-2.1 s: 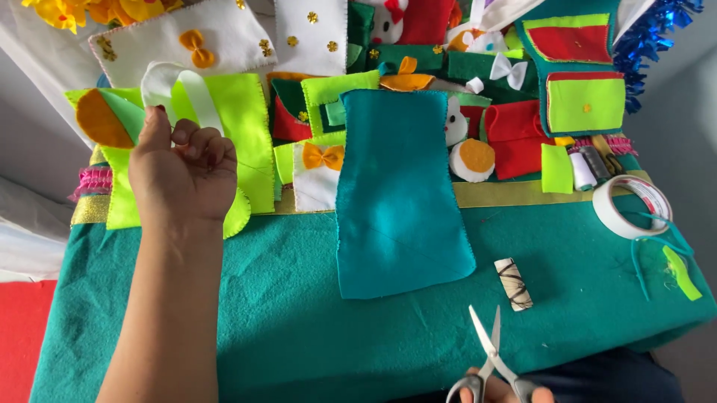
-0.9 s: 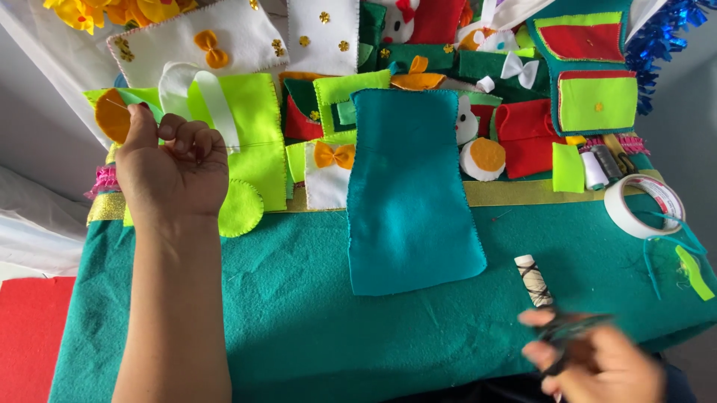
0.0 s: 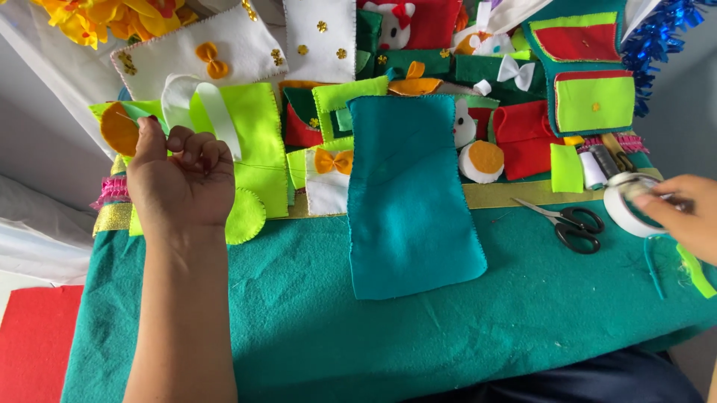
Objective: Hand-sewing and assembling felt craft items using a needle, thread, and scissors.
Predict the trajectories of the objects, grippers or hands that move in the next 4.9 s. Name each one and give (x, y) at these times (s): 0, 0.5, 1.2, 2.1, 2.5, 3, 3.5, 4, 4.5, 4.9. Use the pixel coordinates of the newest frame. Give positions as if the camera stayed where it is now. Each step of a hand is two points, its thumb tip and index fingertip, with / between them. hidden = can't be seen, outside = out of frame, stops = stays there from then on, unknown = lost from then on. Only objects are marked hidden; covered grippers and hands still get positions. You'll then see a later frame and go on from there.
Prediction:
cream spool of dark thread: (641, 193) (604, 191) stops
sewing needle with dark thread: (131, 120) (129, 120) (121, 118) (125, 116) (129, 119) (141, 110) (175, 95) (293, 156) (219, 148) (281, 228)
left hand: (148, 116)/(169, 142) (141, 122)/(164, 131) (135, 119)/(150, 124) (137, 119)/(148, 123) (141, 119)/(153, 124) (146, 119)/(160, 121) (189, 107)/(191, 105) (270, 128)/(272, 128) (234, 154)/(239, 162) outside
right hand: (635, 198)/(648, 194) (430, 132)/(424, 126) (436, 130)/(440, 131) (463, 145)/(461, 139) (460, 151)/(462, 146) (471, 143)/(473, 143) (429, 174)/(445, 119) (358, 241)/(353, 259) unknown

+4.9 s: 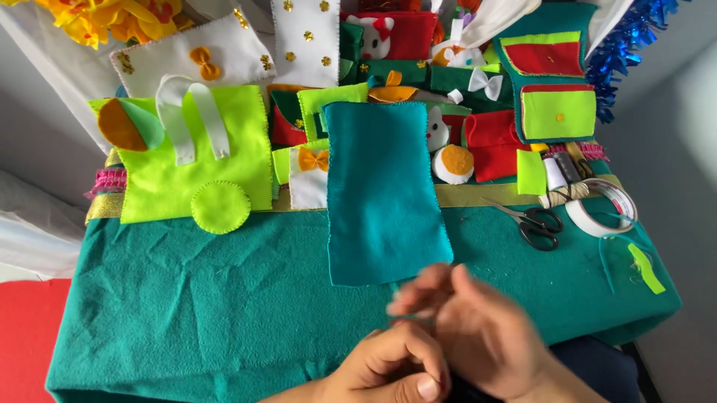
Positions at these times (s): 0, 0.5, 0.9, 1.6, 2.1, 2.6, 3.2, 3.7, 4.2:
sewing needle with dark thread: (256, 213) (313, 291) (352, 344) (352, 342) (370, 226) hidden hidden hidden hidden
left hand: (427, 379)/(426, 374) (417, 395)/(430, 366) (454, 278)/(461, 213) (417, 189)/(437, 202) (365, 158)/(381, 159) (413, 191)/(436, 191) (448, 248)/(466, 269) (445, 243)/(455, 271) (439, 228)/(448, 257)
right hand: (466, 272)/(424, 286) (543, 176)/(522, 207) (436, 243)/(427, 239) (438, 239)/(435, 240) (413, 376)/(417, 372) (458, 292)/(438, 291) (462, 248)/(457, 236) (473, 236)/(458, 220) (481, 218)/(471, 215)

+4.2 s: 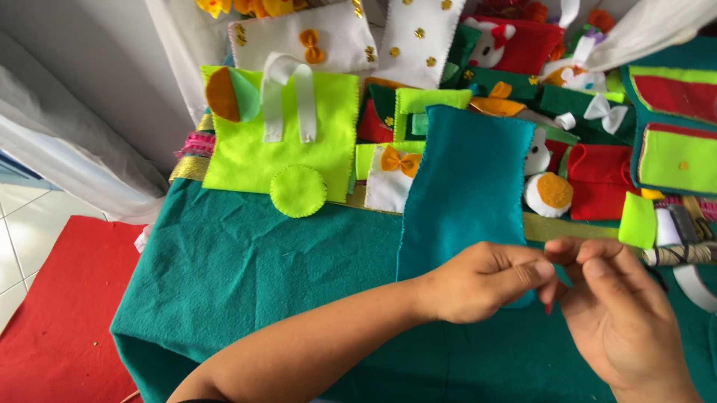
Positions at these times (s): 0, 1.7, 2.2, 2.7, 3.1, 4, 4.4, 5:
left hand: (549, 269)/(551, 304) (558, 388)/outside (546, 339)/(572, 325) (495, 191)/(500, 211) (564, 276)/(539, 318) (558, 306)/(557, 304) (556, 308)/(559, 306) (559, 306)/(564, 298)

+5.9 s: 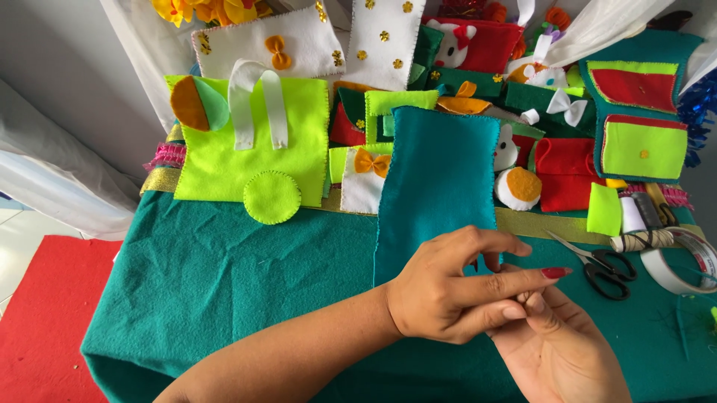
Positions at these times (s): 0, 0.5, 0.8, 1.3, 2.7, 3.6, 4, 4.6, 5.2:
sewing needle with dark thread: hidden (506, 268) (481, 258) (463, 264) (477, 217) (481, 206) (473, 216) (485, 221) (494, 218)
large teal felt pouch: (439, 204) (439, 204) (439, 204) (439, 204) (448, 191) (439, 196) (445, 193) stops
left hand: (514, 303)/(546, 275) (500, 245)/(519, 253) (484, 215)/(498, 228) (468, 196)/(477, 223) (469, 205)/(473, 231) (455, 202)/(474, 200) (469, 209)/(488, 214) (471, 215)/(481, 238) (470, 211)/(483, 231)
right hand: (530, 296)/(515, 276) (514, 280)/(492, 278) (481, 298)/(471, 321) (468, 301)/(450, 293) (477, 218)/(480, 215) (496, 217)/(496, 208) (472, 228)/(473, 211) (496, 218)/(498, 214) (520, 227)/(517, 219)

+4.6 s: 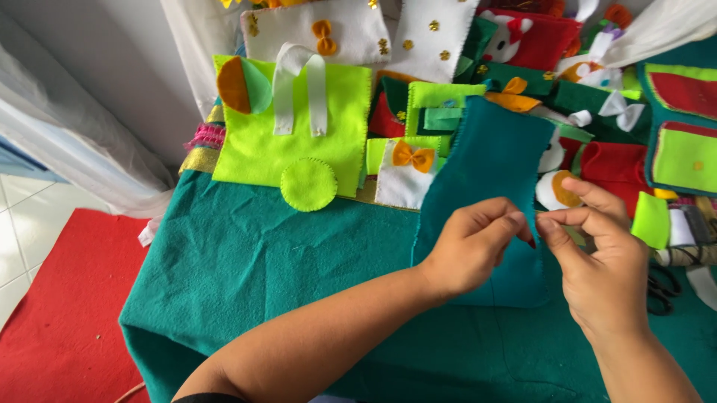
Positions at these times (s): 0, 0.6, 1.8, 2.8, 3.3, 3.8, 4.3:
sewing needle with dark thread: (530, 222) (540, 220) (549, 218) (546, 231) (548, 236) (542, 236) (546, 243)
left hand: (517, 215)/(526, 239) (516, 210)/(527, 232) (532, 213)/(545, 243) (537, 232)/(537, 236) (542, 240)/(543, 240) (539, 226)/(538, 226) (543, 253)/(542, 246)
right hand: (542, 219)/(545, 215) (566, 231)/(563, 222) (557, 218)/(564, 215) (556, 227)/(561, 225) (560, 230)/(562, 228) (551, 238)/(551, 235) (557, 240)/(557, 235)

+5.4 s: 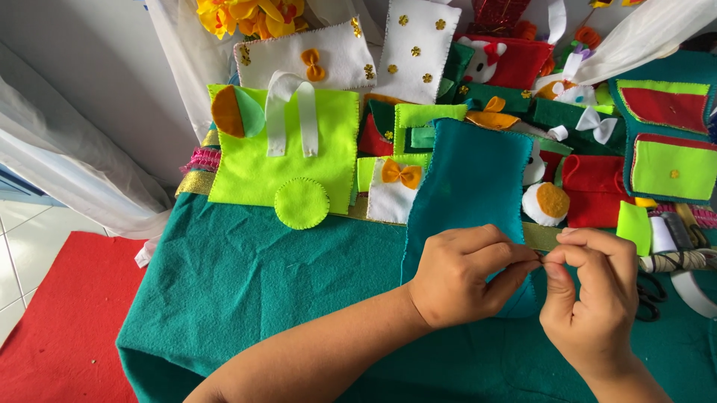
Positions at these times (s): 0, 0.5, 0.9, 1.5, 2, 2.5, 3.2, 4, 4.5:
sewing needle with dark thread: (541, 260) (546, 263) hidden hidden hidden (480, 247) hidden hidden hidden
left hand: (534, 264)/(534, 259) (532, 260)/(536, 249) (537, 270)/(547, 253) (541, 275)/(553, 250) (516, 235)/(523, 230) (492, 204)/(500, 213) (468, 186)/(479, 195) (484, 200)/(479, 213) (497, 225)/(493, 206)
right hand: (556, 258)/(551, 255) (560, 265)/(546, 261) (557, 265)/(542, 247) (554, 270)/(531, 246) (513, 278)/(501, 277) (478, 292)/(463, 301) (506, 300)/(506, 271) (496, 231)/(501, 221) (502, 226)/(499, 226)

